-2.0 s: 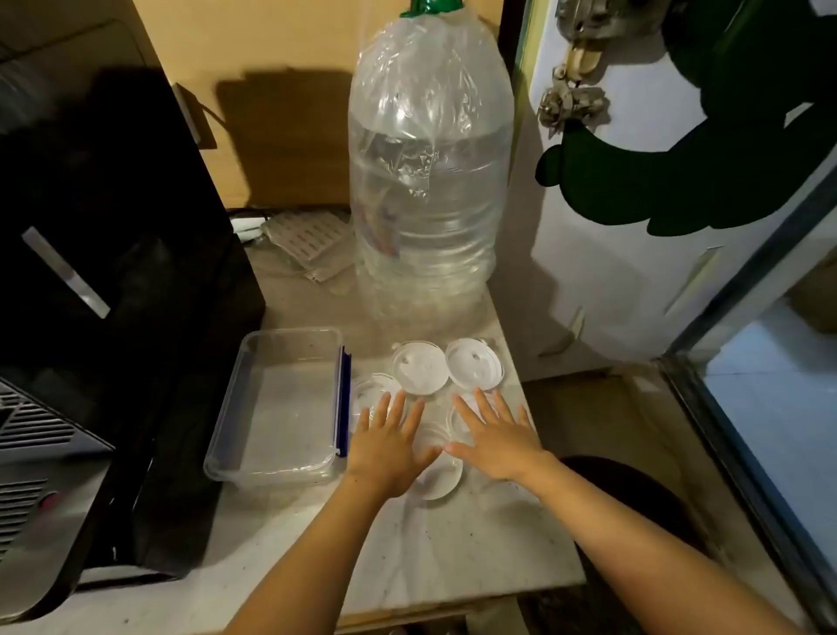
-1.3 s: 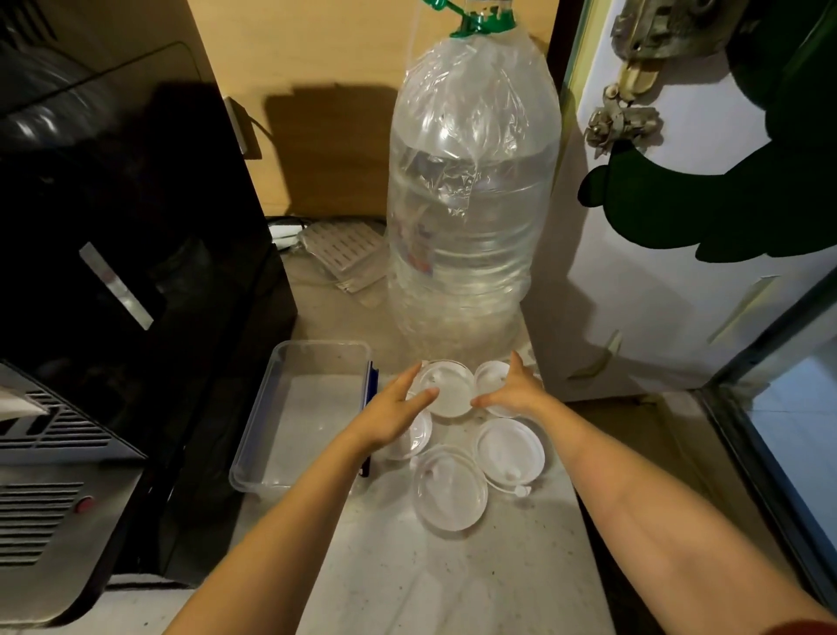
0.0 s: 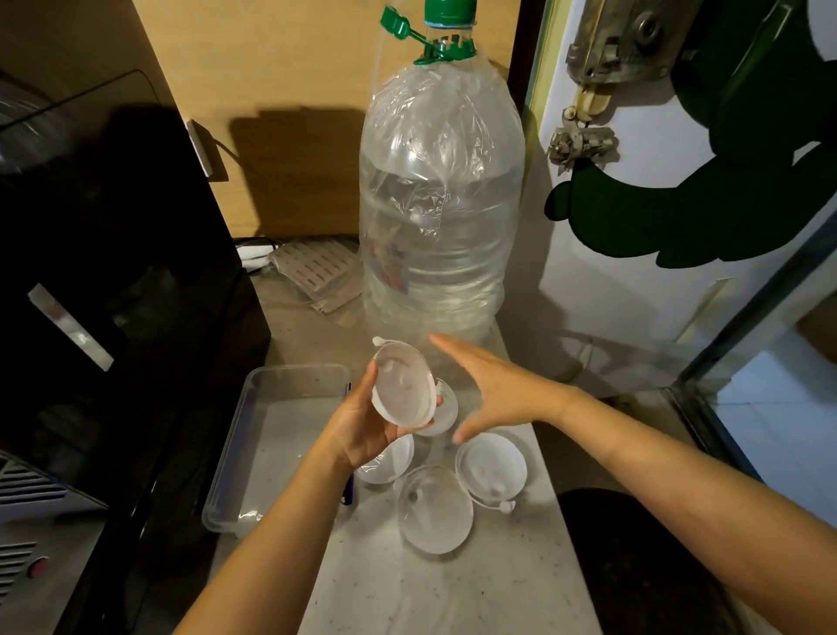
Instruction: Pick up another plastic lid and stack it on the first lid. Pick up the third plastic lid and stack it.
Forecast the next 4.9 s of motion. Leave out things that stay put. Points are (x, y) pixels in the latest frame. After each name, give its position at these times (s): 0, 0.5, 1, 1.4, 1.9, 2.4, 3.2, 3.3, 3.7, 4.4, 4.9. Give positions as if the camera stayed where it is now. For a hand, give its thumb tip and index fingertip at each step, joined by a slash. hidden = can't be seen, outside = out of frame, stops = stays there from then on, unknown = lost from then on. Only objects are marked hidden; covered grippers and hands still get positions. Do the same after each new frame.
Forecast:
round translucent plastic lid: (403, 385) (386, 413) (383, 422) (406, 403) (407, 395) (392, 405) (332, 409) (324, 412) (304, 428) (336, 395) (362, 375)
round translucent plastic lid: (492, 467) (488, 475) (490, 456) (455, 373) (428, 391) (407, 408) (337, 411) (329, 413) (309, 428) (340, 395) (368, 375)
round translucent plastic lid: (437, 408) (437, 408) (437, 408) (437, 408) (437, 408) (437, 408) (437, 408) (437, 408) (415, 407) (436, 343) (394, 363)
left hand: (382, 366)/(429, 365) (365, 386)/(407, 393) (370, 394)/(401, 397) (411, 403)/(421, 374) (449, 416)/(434, 352) (440, 437)/(419, 362) (351, 430)/(353, 370) (345, 431)/(344, 374) (324, 453)/(326, 385) (338, 401)/(354, 367) (364, 372)/(399, 347)
right hand: (448, 438)/(429, 329) (521, 497)/(445, 441) (520, 486)/(459, 418) (447, 405)/(445, 323) (408, 401)/(414, 332) (381, 410)/(392, 357) (420, 394)/(438, 351) (424, 421)/(432, 359) (418, 449)/(418, 369) (427, 383)/(444, 298) (396, 412)/(383, 296)

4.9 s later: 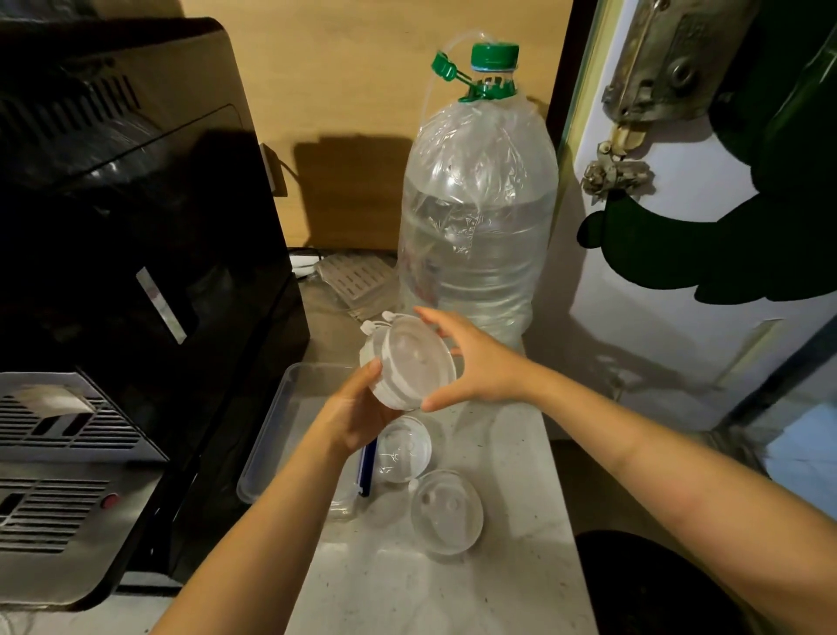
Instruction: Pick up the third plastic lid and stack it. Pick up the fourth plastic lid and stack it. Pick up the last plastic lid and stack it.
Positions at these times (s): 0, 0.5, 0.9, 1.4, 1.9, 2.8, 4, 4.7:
round translucent plastic lid: (388, 368) (383, 384) (347, 379) (316, 394) (325, 393) (388, 372) (357, 423) (354, 426)
round translucent plastic lid: (394, 367) (387, 383) (349, 378) (319, 392) (327, 391) (391, 370) (360, 422) (356, 425)
round translucent plastic lid: (417, 361) (396, 388) (346, 385) (306, 396) (315, 389) (385, 366) (347, 434) (341, 441)
round translucent plastic lid: (400, 448) (400, 448) (400, 448) (389, 450) (419, 423) (402, 366) (364, 422) (360, 425)
round translucent plastic lid: (446, 512) (446, 512) (446, 512) (446, 512) (446, 512) (446, 512) (435, 521) (439, 411)
left hand: (390, 364)/(423, 350) (391, 381)/(426, 362) (346, 381)/(374, 355) (314, 398)/(340, 366) (328, 395)/(349, 369) (387, 368)/(424, 352) (366, 432)/(386, 400) (356, 431)/(384, 401)
right hand: (416, 407)/(414, 303) (402, 426)/(375, 327) (393, 430)/(402, 332) (374, 487)/(399, 401) (411, 452)/(430, 380) (388, 419)/(383, 309) (414, 561)/(428, 451) (413, 448)/(448, 356)

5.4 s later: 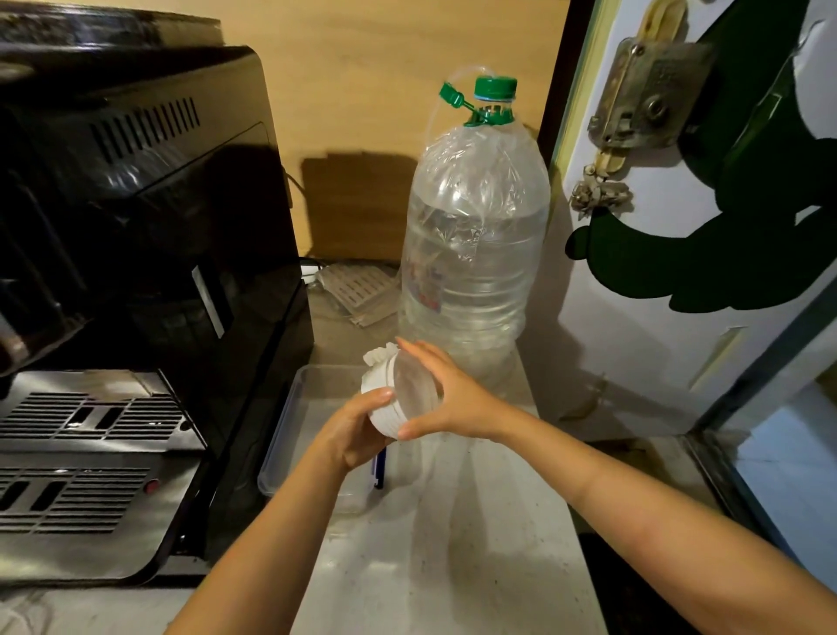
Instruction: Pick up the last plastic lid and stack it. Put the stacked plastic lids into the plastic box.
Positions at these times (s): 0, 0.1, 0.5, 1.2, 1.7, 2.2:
round translucent plastic lid: (391, 394) (390, 393) (371, 398) (335, 376) (335, 404) (341, 429)
round translucent plastic lid: (394, 393) (393, 392) (374, 396) (335, 376) (335, 404) (341, 429)
round translucent plastic lid: (398, 393) (397, 392) (377, 396) (336, 376) (337, 403) (343, 429)
round translucent plastic lid: (400, 391) (400, 391) (379, 395) (336, 376) (337, 403) (343, 429)
round translucent plastic lid: (411, 390) (409, 389) (385, 393) (339, 374) (339, 402) (345, 428)
left hand: (404, 399)/(427, 377) (403, 397)/(426, 374) (389, 399)/(410, 376) (359, 404)/(314, 335) (349, 436)/(326, 372) (362, 452)/(335, 396)
right hand: (391, 432)/(395, 333) (388, 432)/(392, 333) (370, 437)/(363, 338) (330, 384)/(332, 339) (343, 421)/(329, 378) (350, 440)/(355, 415)

